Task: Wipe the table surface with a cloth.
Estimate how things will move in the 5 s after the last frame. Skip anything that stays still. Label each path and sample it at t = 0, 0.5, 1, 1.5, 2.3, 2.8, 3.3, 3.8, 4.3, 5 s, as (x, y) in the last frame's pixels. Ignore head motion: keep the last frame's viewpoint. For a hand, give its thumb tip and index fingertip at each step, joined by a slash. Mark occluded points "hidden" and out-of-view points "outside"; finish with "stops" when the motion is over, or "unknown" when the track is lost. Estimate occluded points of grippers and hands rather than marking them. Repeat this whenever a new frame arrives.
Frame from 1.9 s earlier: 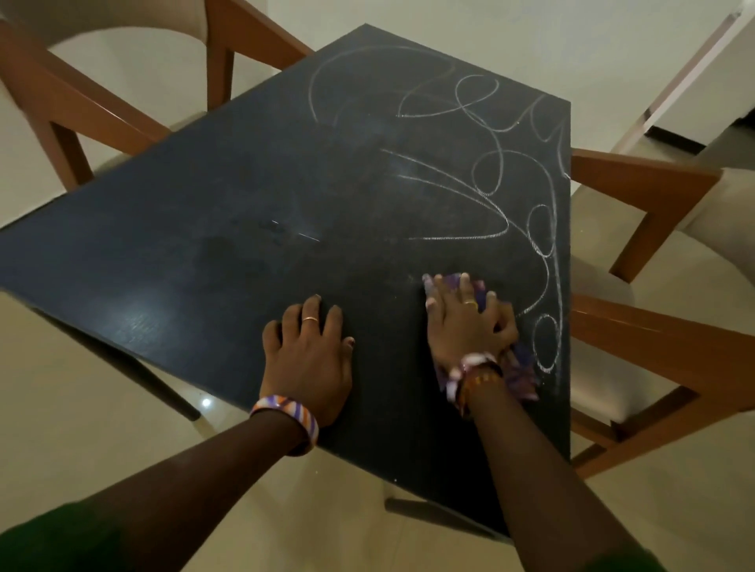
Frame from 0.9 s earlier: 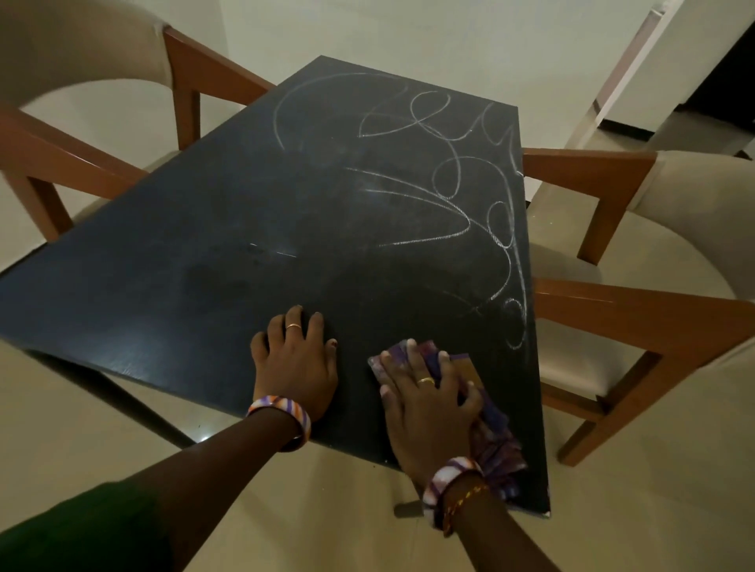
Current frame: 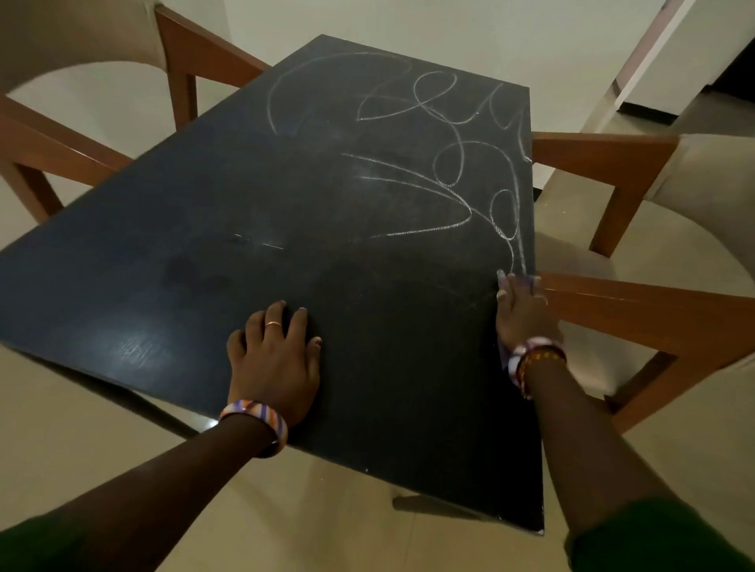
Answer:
purple checkered cloth: (520, 324) (525, 327) (528, 362) (527, 413) (524, 327) (498, 326) (417, 334) (321, 254) (363, 258) (489, 355)
left hand: (319, 335)/(301, 300) (321, 335)/(303, 299) (321, 335)/(303, 300) (322, 336)/(303, 298) (323, 336)/(304, 298) (322, 336)/(301, 297) (320, 338)/(303, 302) (171, 261)/(174, 240) (163, 256)/(154, 224) (387, 286)/(370, 259)
right hand: (503, 287)/(505, 267) (510, 289)/(505, 269) (512, 322)/(501, 297) (480, 360)/(476, 322) (475, 291)/(474, 266) (448, 289)/(445, 262) (364, 313)/(347, 282) (262, 226)/(264, 212) (316, 232)/(315, 210) (435, 345)/(431, 301)

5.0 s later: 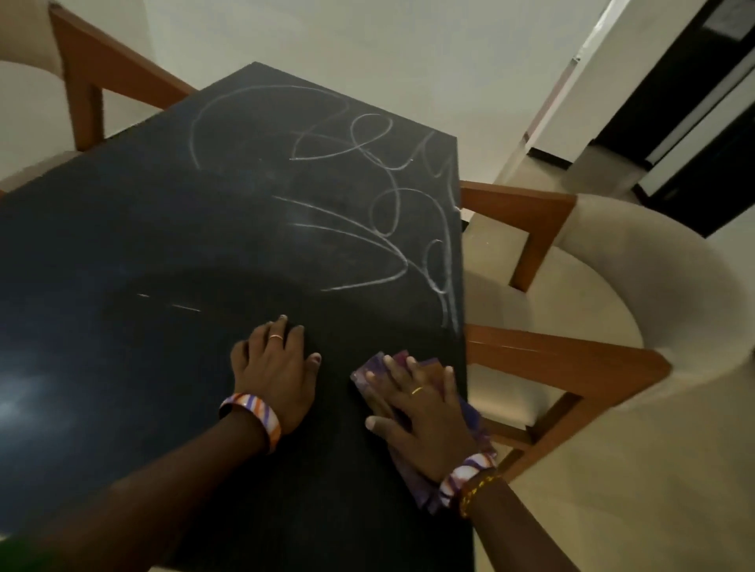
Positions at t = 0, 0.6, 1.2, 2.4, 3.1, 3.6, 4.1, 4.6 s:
purple checkered cloth: (422, 427) (446, 343) (448, 308) (449, 292) (441, 289) (429, 288) (464, 276) (488, 249)
left hand: (317, 353)/(299, 321) (341, 323)/(309, 314) (343, 321)/(309, 308) (343, 319)/(307, 307) (342, 317)/(314, 312) (345, 315)/(309, 301) (452, 252)/(446, 246) (508, 161)/(488, 156)
right hand: (368, 418)/(364, 369) (417, 327)/(413, 295) (420, 299)/(422, 267) (428, 288)/(418, 260) (422, 264)/(401, 259) (433, 252)/(419, 242) (470, 244)/(454, 222) (502, 218)/(485, 188)

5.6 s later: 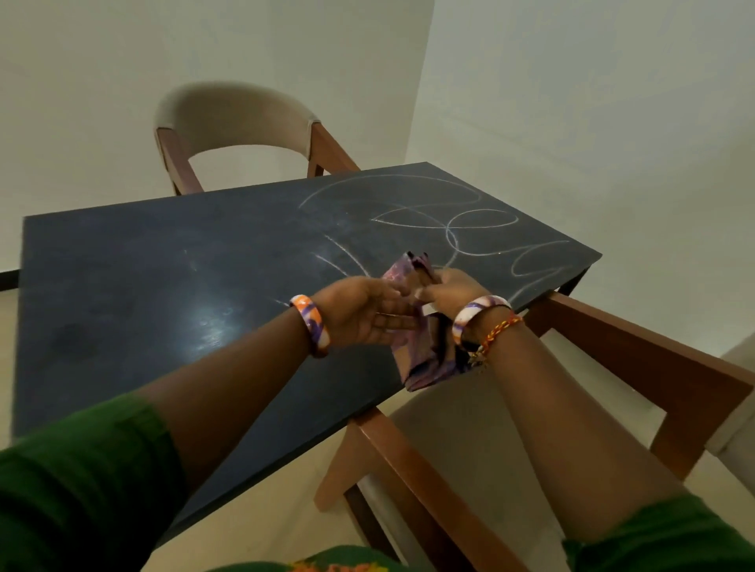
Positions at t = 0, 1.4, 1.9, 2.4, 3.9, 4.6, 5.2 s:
purple checkered cloth: (425, 328) (378, 339) (310, 349) (325, 330) (329, 312) (358, 311) (355, 300)
left hand: (401, 296)/(419, 293) (220, 304)/(210, 300) stops
right hand: (410, 290)/(405, 293) (355, 317)/(349, 298) (287, 326)/(279, 302) (294, 313)/(293, 291) (322, 299)/(317, 276) (338, 300)/(327, 278) (348, 296)/(317, 281)

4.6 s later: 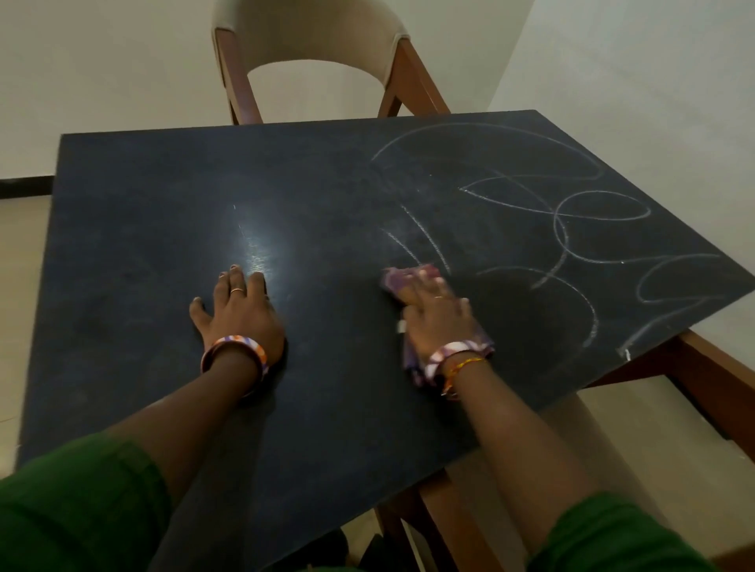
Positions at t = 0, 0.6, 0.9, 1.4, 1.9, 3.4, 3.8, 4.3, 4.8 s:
purple checkered cloth: (433, 324) (430, 307) (509, 300) (525, 303) (374, 322) (476, 255) (416, 225) (383, 261) (372, 153)
left hand: (264, 297)/(256, 271) (264, 296)/(257, 274) (265, 297)/(256, 273) (265, 296)/(256, 272) (265, 295)/(256, 270) (272, 293)/(262, 272) (299, 215)/(295, 205) (300, 212)/(296, 197) (312, 145)/(311, 143)
right hand: (411, 307)/(400, 273) (423, 301)/(386, 273) (477, 280)/(469, 263) (501, 277)/(488, 271) (360, 303)/(370, 268) (462, 238)/(451, 229) (397, 217)/(381, 202) (363, 254)/(347, 229) (351, 140)/(339, 129)

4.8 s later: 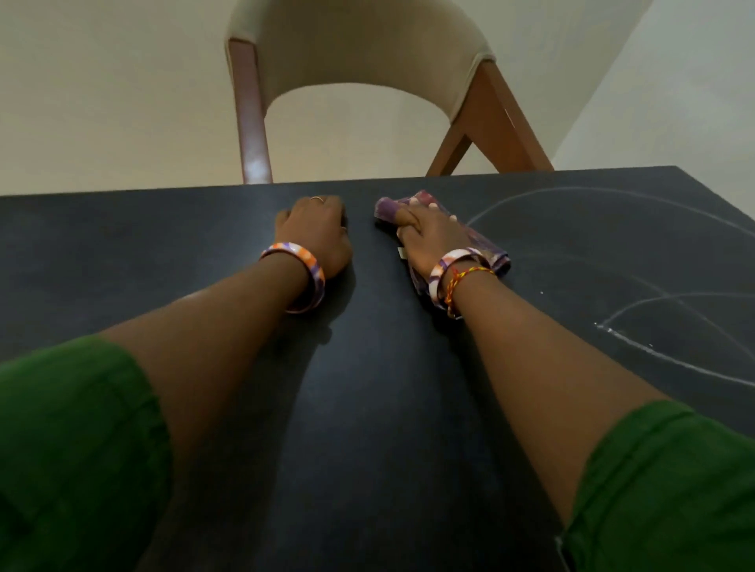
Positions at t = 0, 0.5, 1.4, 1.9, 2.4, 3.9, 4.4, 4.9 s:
purple checkered cloth: (439, 242) (497, 206) (417, 203) (498, 303) (560, 340) (599, 492) (640, 547) (641, 562)
left hand: (341, 227)/(340, 219) (353, 216)/(351, 200) (346, 216)/(310, 190) (371, 223)/(370, 206) (378, 227)/(374, 208) (446, 315)/(430, 271) stops
right hand: (407, 221)/(388, 199) (455, 178)/(471, 167) (377, 187)/(377, 167) (450, 257)/(457, 224) (505, 297)/(516, 257) (536, 411)/(547, 345) (559, 488)/(569, 402) (568, 480)/(582, 401)

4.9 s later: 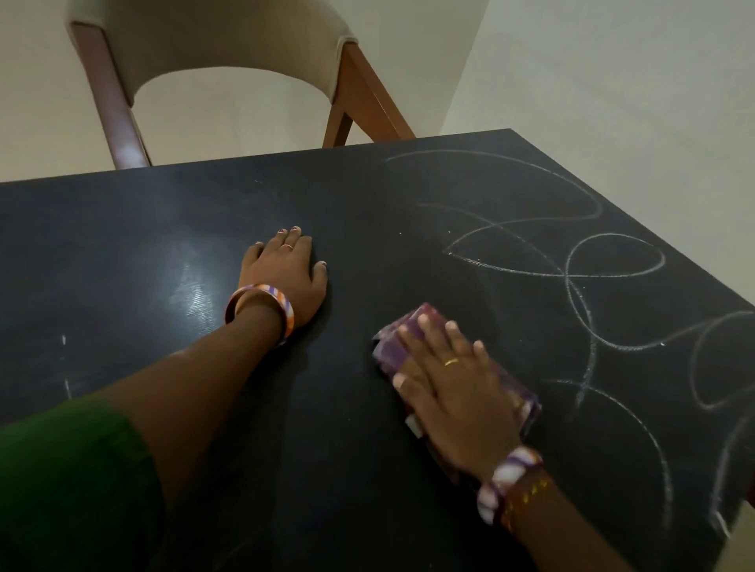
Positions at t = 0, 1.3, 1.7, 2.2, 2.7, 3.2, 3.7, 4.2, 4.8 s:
purple checkered cloth: (454, 387) (539, 507) (577, 457) (604, 457) (613, 484) (671, 549) (662, 563) outside (694, 542)
left hand: (323, 259)/(307, 229) (387, 363)/(353, 314) (385, 364)/(352, 314) (384, 363)/(351, 314) (384, 365)/(351, 315) (385, 364)/(352, 316) (387, 367)/(354, 318) (494, 437)/(474, 372) (496, 434)/(474, 372)
right hand: (407, 349)/(417, 297) (479, 447)/(503, 391) (531, 402)/(552, 364) (553, 415)/(579, 378) (565, 427)/(586, 387) (621, 480)/(654, 447) (640, 509)/(677, 487) (657, 537)/(692, 507) (699, 492)/(702, 467)

